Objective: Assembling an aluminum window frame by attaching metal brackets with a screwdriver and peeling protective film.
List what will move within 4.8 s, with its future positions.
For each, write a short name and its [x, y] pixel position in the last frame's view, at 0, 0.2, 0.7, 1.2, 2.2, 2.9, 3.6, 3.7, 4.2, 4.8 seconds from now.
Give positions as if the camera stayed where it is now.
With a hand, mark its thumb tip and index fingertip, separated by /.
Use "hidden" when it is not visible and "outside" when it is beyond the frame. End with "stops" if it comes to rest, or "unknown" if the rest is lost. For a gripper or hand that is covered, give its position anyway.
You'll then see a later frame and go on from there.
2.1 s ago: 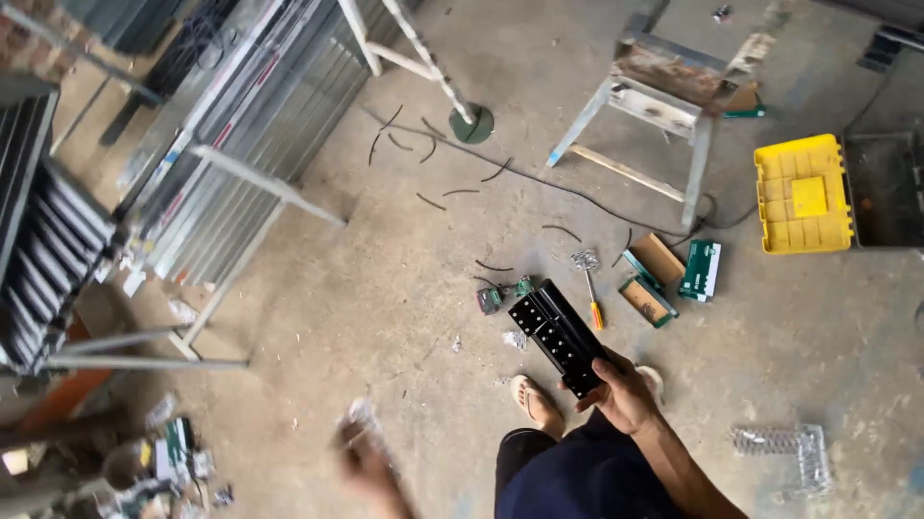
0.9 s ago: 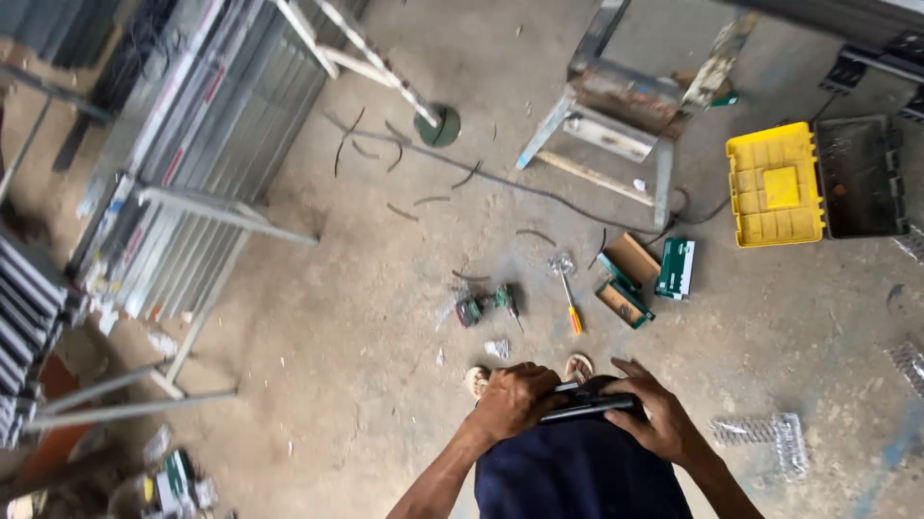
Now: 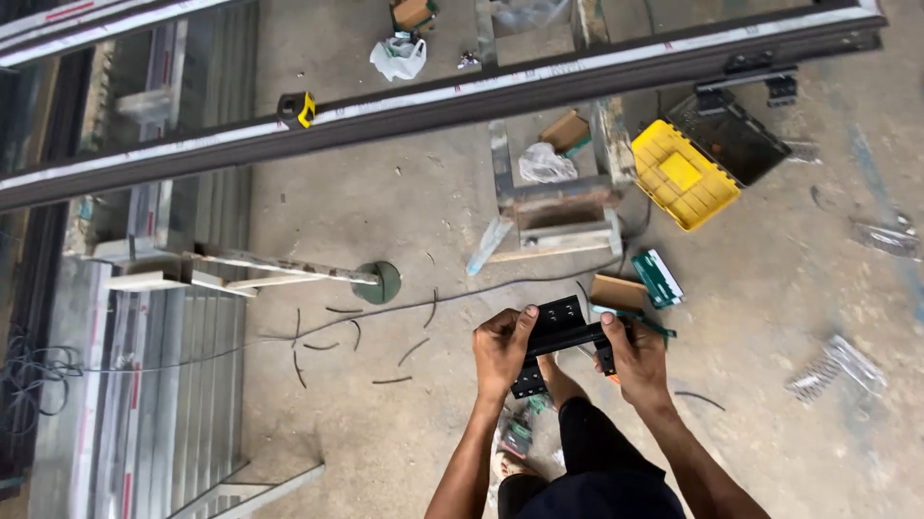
black metal hinge: [560, 339] [553, 242] [534, 138] [526, 118] [524, 111] [522, 135] [521, 116] [521, 115] [521, 121] [525, 112]
left hand: [533, 310]/[533, 333] [522, 226]/[519, 253] [514, 143]/[508, 130] [497, 128]/[480, 132] [487, 137]/[481, 127] [483, 143]/[476, 133] [482, 132]/[481, 133] [481, 132]/[481, 131] [480, 129]/[481, 129] [454, 147]/[464, 146]
right hand: [606, 312]/[604, 342] [592, 225]/[595, 256] [565, 124]/[559, 148] [560, 112]/[554, 134] [552, 108]/[552, 113] [557, 159]/[568, 144] [542, 114]/[556, 111] [541, 113]/[555, 111] [551, 126]/[563, 121] [551, 109]/[566, 122]

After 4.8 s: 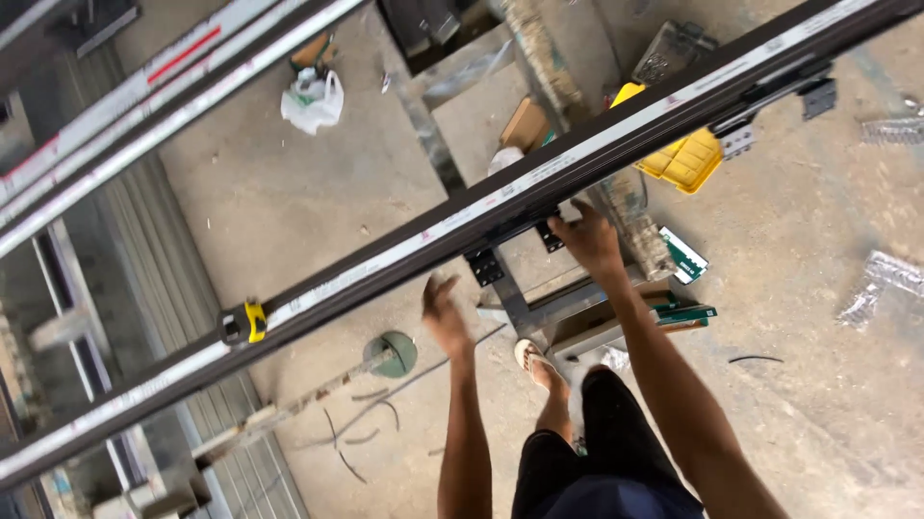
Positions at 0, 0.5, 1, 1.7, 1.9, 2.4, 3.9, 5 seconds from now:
black metal hinge: [515, 236] [536, 237] stops
yellow and red screwdriver: [654, 366] [654, 366] [654, 366] [654, 366] [654, 366] [654, 366] [654, 366] [685, 402]
left hand: [443, 292]/[453, 281] [564, 340]/[571, 335] [634, 356]/[627, 341] [536, 198]/[535, 202] [532, 199]/[527, 191] [496, 251]/[485, 238] [675, 364]/[673, 363] [654, 326]/[652, 332]
right hand: [543, 218]/[560, 212] [604, 357]/[591, 339] [661, 353]/[649, 340] [568, 185]/[567, 182] [576, 192]/[574, 183] [559, 213]/[546, 197] [703, 403]/[703, 395] [687, 415]/[693, 410]

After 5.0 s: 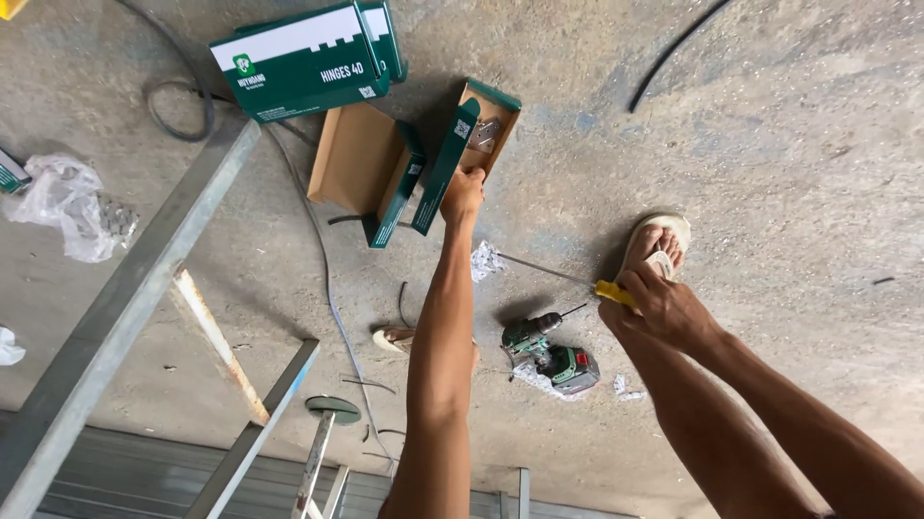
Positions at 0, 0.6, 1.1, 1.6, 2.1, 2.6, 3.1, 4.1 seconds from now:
yellow and red screwdriver: [601, 288] outside outside outside outside outside outside outside
left hand: [475, 167]/[480, 182] outside outside outside outside outside outside outside
right hand: [616, 312]/[625, 289] [658, 344]/[654, 374] outside outside outside outside outside outside

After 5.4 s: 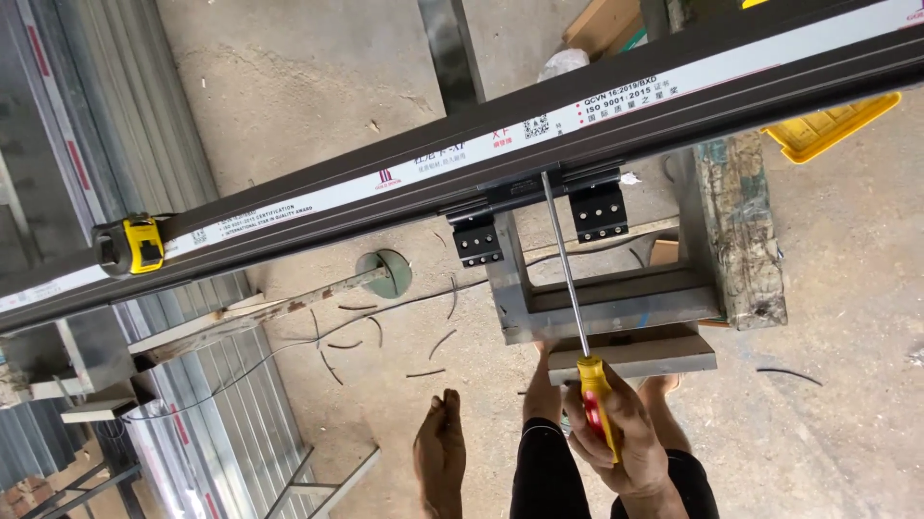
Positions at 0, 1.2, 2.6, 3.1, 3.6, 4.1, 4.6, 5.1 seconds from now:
yellow and red screwdriver: [588, 360] [624, 430] [555, 359] [550, 360] [546, 357] [545, 357] [533, 374] [580, 451]
left hand: [437, 403]/[442, 393] [497, 282]/[516, 284] [523, 247]/[525, 251] [490, 239]/[496, 237] [493, 184]/[461, 106] [497, 187]/[467, 106] [494, 187]/[473, 116] [491, 194]/[467, 117]
right hand: [613, 386]/[575, 378] [631, 464]/[642, 415] [541, 414]/[557, 394] [574, 398]/[535, 409] [567, 389]/[542, 389] [566, 381]/[527, 385] [549, 384]/[521, 383] [605, 475]/[580, 442]

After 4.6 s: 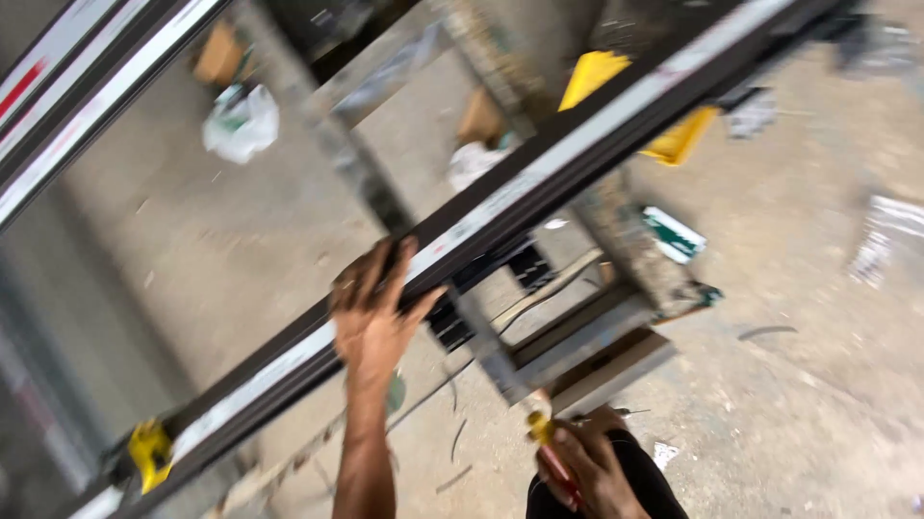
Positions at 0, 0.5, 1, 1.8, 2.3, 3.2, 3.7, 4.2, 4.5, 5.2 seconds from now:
yellow and red screwdriver: [540, 428] [611, 483] [870, 472] [919, 495] outside outside outside outside outside [879, 318]
left hand: [443, 288]/[407, 245] [442, 294]/[403, 246] [638, 484]/[625, 460] [836, 415]/[811, 404] outside outside outside outside outside [660, 243]/[662, 252]
right hand: [556, 431]/[534, 442] [641, 494]/[609, 474] [854, 479]/[825, 469] [923, 499]/[874, 491] outside unknown

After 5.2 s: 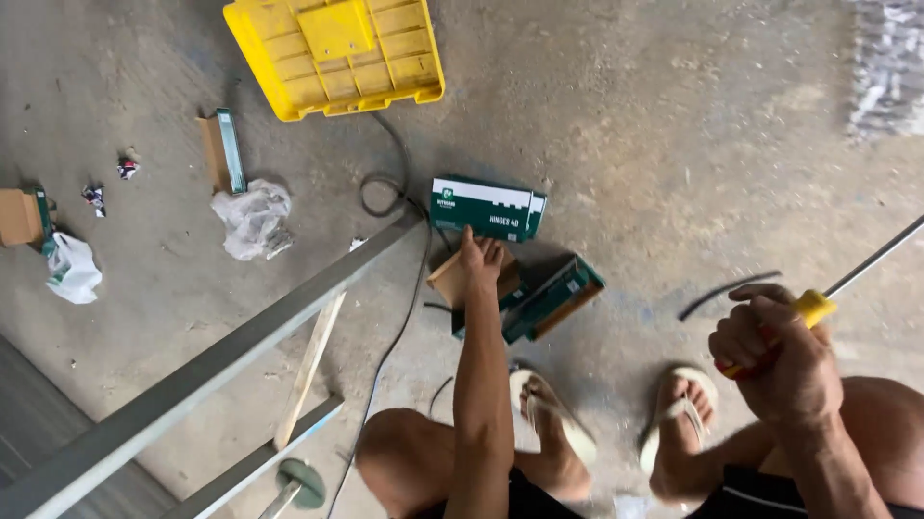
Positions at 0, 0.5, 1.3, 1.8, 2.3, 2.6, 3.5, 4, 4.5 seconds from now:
yellow and red screwdriver: [817, 303] [728, 254] [788, 264] [670, 258] [652, 270] [753, 270] [790, 227] [810, 204] [791, 211]
black metal hinge: hidden [499, 211] [492, 213] [509, 291] [543, 266] [605, 257] [455, 269] [477, 276] [469, 285]
clear printed plastic sleeve: hidden [503, 210] [499, 213] [507, 289] [526, 278] [584, 281] [523, 209] stops
left hand: [468, 226]/[478, 238] [478, 181]/[489, 166] [500, 236]/[475, 191] [502, 259]/[510, 240] [476, 259]/[479, 222] [517, 268]/[537, 230] [415, 267]/[428, 273] [455, 287]/[434, 285] [489, 198]/[478, 198]
right hand: [756, 304]/[738, 305] [690, 265]/[671, 263] [738, 264]/[726, 267] [635, 259]/[627, 261] [609, 276]/[616, 276] [697, 241]/[691, 256] unknown

